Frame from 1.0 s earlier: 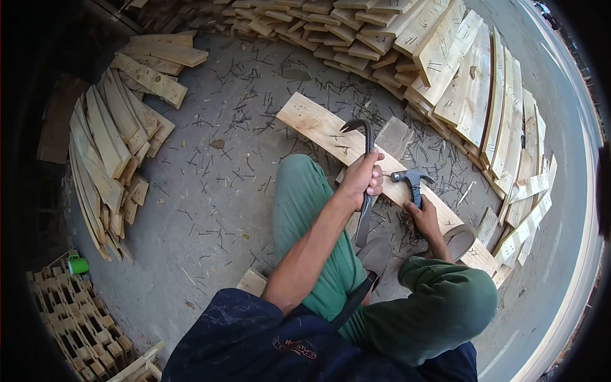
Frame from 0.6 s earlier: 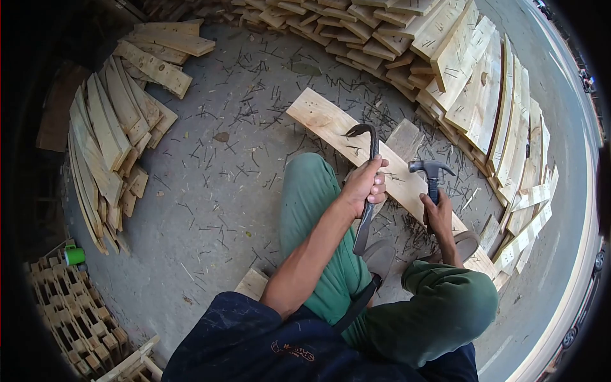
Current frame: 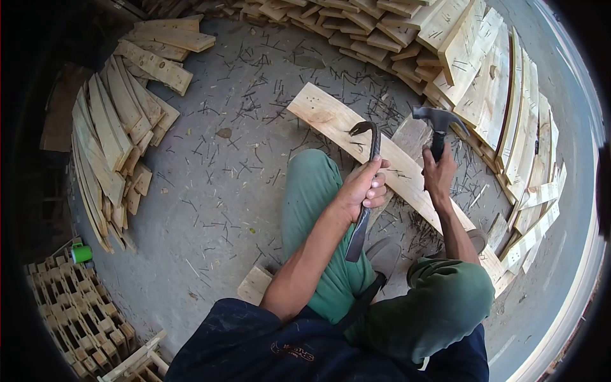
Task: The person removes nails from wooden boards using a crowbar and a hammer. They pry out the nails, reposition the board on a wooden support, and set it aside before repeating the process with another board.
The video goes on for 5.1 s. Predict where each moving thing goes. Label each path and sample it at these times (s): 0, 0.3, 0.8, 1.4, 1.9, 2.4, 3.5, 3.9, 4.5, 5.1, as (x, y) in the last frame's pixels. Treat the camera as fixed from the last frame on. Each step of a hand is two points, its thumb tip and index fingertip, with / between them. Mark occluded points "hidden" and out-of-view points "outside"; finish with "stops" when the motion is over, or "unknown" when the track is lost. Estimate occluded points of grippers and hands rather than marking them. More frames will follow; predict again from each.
black steel crowbar: (369, 185) (370, 189) (373, 189) (408, 104) (406, 235) (418, 279) (474, 271) (475, 273) (478, 274) (490, 272)
claw hammer with blue-black handle: (438, 138) (421, 151) (453, 146) (429, 190) (493, 251) (486, 316) (476, 266) (497, 261) (481, 257) (467, 265)
left hand: (376, 156)/(388, 165) (379, 164)/(389, 172) (381, 161)/(391, 169) (400, 92)/(414, 100) (419, 209)/(419, 217) (442, 266)/(435, 274) (486, 259)/(481, 266) (488, 260)/(483, 268) (491, 257)/(487, 265) (494, 244)/(498, 255)
right hand: (426, 146)/(434, 149) (415, 163)/(426, 161) (431, 153)/(439, 155) (425, 207)/(434, 201) (479, 257)/(479, 260) (467, 320)/(463, 322) (477, 268)/(473, 270) (491, 261)/(494, 261) (475, 263)/(479, 262) (485, 295)/(493, 288)

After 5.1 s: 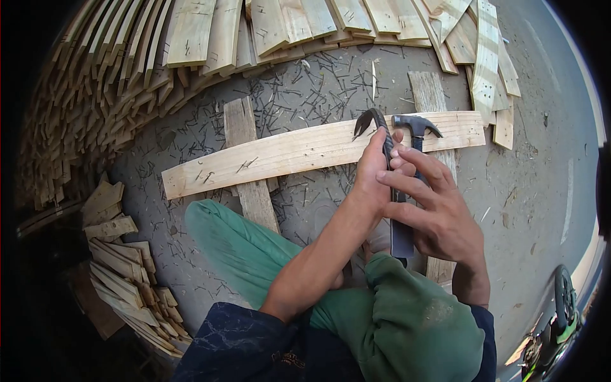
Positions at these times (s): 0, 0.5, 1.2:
black steel crowbar: (394, 175) (390, 132) (334, 146)
left hand: (382, 130)/(404, 135) (286, 135)/(275, 127) (282, 134)/(274, 133)
right hand: (405, 215)/(396, 205) (356, 109)/(391, 118) (289, 93)/(326, 106)

